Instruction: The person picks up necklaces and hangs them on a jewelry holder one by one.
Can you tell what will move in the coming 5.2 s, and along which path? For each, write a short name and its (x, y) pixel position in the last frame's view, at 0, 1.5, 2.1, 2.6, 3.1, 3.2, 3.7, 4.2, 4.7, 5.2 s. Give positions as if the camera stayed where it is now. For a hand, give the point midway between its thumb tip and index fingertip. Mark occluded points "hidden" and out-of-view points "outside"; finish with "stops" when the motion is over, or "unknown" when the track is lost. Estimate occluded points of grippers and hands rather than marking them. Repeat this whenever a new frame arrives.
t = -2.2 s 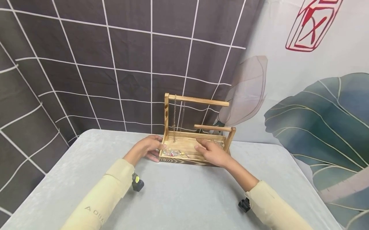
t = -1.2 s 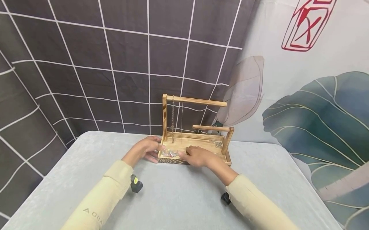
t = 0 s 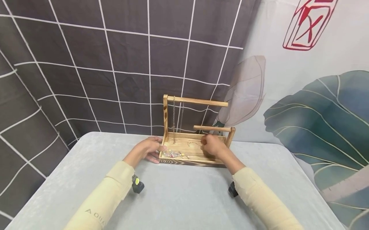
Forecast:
thin gold necklace with pearl pendant: (193, 145) (195, 146) (196, 146) (199, 146) (199, 147) (200, 146) (202, 144) (205, 139) (211, 133) (214, 129)
right hand: (204, 147) (209, 142) (205, 139) (204, 145) (202, 143) (204, 141) (207, 138) (206, 128) (209, 120) (213, 116)

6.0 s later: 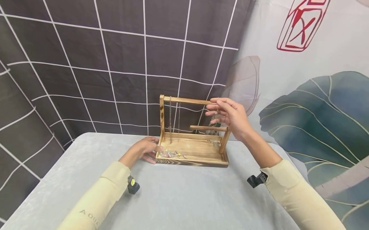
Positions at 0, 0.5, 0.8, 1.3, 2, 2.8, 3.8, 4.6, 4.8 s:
thin gold necklace with pearl pendant: (219, 118) (224, 109) (228, 106) (225, 108) (212, 115) (197, 116) (185, 117) stops
right hand: (216, 100) (224, 90) (229, 87) (226, 90) (211, 99) (196, 105) (185, 108) (189, 108) (189, 108)

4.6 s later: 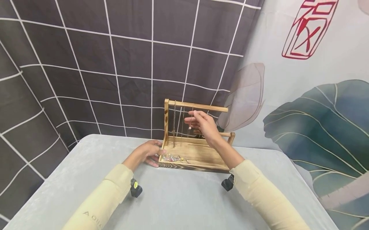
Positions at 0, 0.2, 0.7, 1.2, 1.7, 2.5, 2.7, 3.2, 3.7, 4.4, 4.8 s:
colorful beaded necklace: (173, 158) (173, 158) (173, 158) (173, 158) (173, 158) (173, 158) (173, 158) (172, 158) (174, 157) (186, 157) (185, 157)
right hand: (193, 112) (194, 112) (194, 113) (197, 115) (195, 123) (182, 151) (180, 155) (178, 160) (182, 160) (194, 159) (191, 159)

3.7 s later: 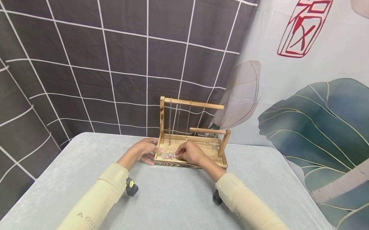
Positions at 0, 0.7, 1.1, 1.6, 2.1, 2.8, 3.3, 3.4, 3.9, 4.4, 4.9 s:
colorful beaded necklace: (170, 155) (182, 154) (181, 154) (189, 148) (191, 147) (197, 142) (201, 138) (202, 137) (209, 123) (220, 112) (227, 101)
right hand: (178, 158) (190, 157) (187, 156) (190, 143) (190, 143) (197, 138) (202, 132) (203, 130) (212, 112) (224, 98) (232, 85)

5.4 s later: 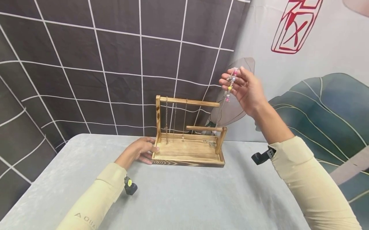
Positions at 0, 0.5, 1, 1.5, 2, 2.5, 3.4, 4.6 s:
colorful beaded necklace: (230, 86) (231, 81) (221, 98) (211, 108) (204, 113) (197, 116) stops
right hand: (236, 68) (238, 63) (227, 82) (216, 93) (207, 99) (199, 102) (203, 110) (199, 125)

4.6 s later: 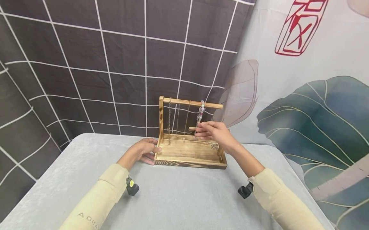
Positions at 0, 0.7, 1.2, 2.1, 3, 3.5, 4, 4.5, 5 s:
thin silver necklace: (214, 146) hidden hidden hidden (200, 151) (200, 151) (199, 149) (204, 148) (208, 147)
right hand: (202, 126) (200, 144) (202, 152) (194, 159) (205, 153) (204, 155) (201, 151) (205, 140) (205, 136)

